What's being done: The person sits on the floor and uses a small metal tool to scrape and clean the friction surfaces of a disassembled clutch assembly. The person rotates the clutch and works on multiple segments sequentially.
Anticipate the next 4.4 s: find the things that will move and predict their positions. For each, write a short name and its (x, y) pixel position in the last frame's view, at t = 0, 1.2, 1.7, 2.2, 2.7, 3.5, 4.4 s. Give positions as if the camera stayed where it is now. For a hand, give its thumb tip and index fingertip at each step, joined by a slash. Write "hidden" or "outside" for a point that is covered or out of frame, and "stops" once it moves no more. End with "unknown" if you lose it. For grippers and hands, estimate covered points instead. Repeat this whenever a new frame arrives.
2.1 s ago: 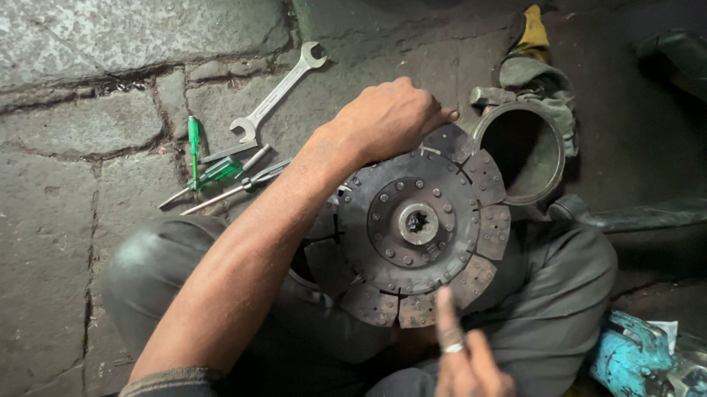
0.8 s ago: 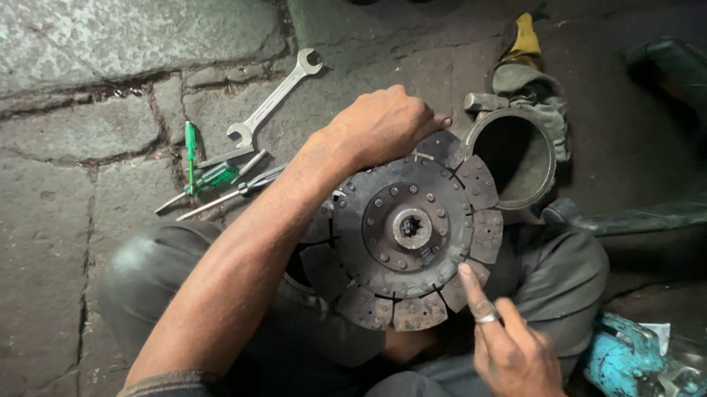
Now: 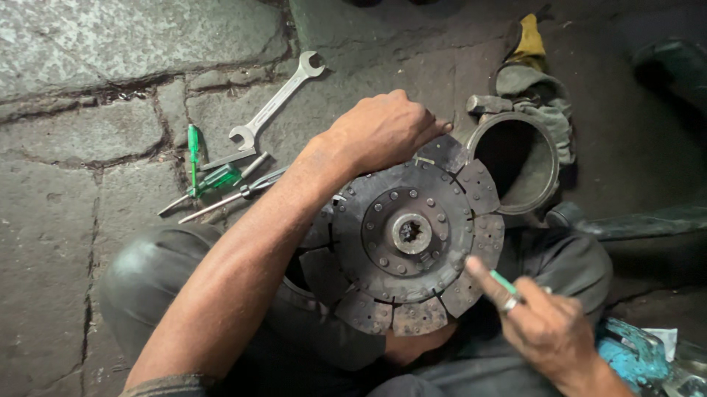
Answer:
segmented metal clutch disc: (404, 232) (406, 232) (400, 241) (408, 236) (407, 242) (403, 226) (410, 216)
small green-handled scraping tool: (503, 282) (513, 289) (506, 300) (499, 298) (496, 316) hidden hidden
left hand: (447, 127)/(414, 141) (448, 132)/(414, 144) (482, 162)/(433, 160) (431, 129)/(395, 146) (447, 137)/(416, 146) (479, 132)/(443, 133) (421, 120)/(384, 114)
right hand: (508, 300)/(471, 268) (531, 310)/(487, 272) (517, 318)/(478, 279) (514, 310)/(474, 277) (510, 331)/(460, 287) (479, 346)/(462, 315) (466, 329)/(451, 284)

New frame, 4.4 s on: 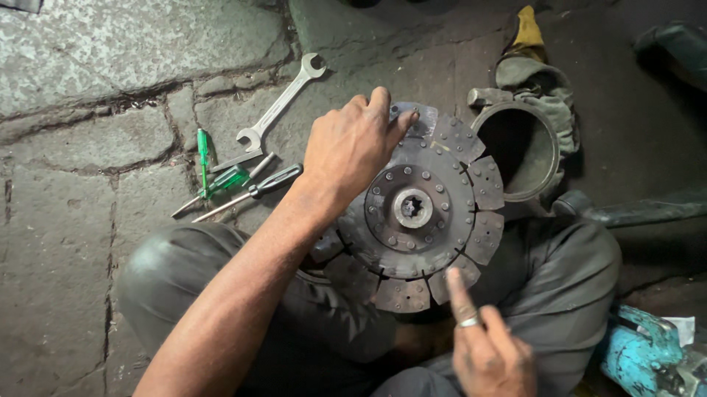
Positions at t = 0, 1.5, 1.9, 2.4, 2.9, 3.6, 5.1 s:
right hand: (466, 320)/(449, 276) (462, 319)/(445, 275) (456, 317)/(442, 270) (461, 314)/(446, 268) (459, 316)/(447, 270) (460, 307)/(445, 266) (461, 309)/(444, 258)

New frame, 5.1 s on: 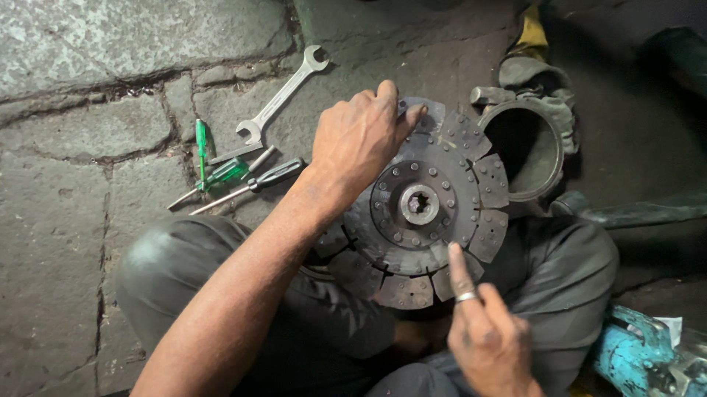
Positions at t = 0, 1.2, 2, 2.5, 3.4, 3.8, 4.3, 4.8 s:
right hand: (461, 306)/(446, 254) (470, 318)/(453, 273) (466, 320)/(454, 276) (471, 313)/(458, 272) (468, 318)/(451, 277) (469, 316)/(455, 272) (469, 313)/(454, 271) (464, 313)/(448, 269)

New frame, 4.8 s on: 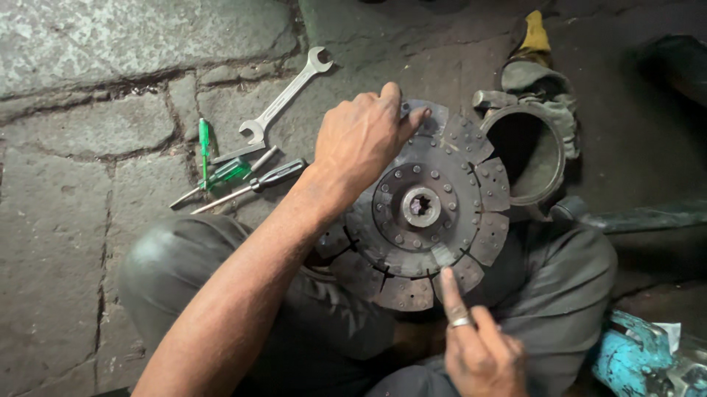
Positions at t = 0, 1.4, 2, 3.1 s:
right hand: (465, 314)/(449, 271) (487, 298)/(469, 255) (489, 294)/(467, 250) (485, 295)/(464, 248)

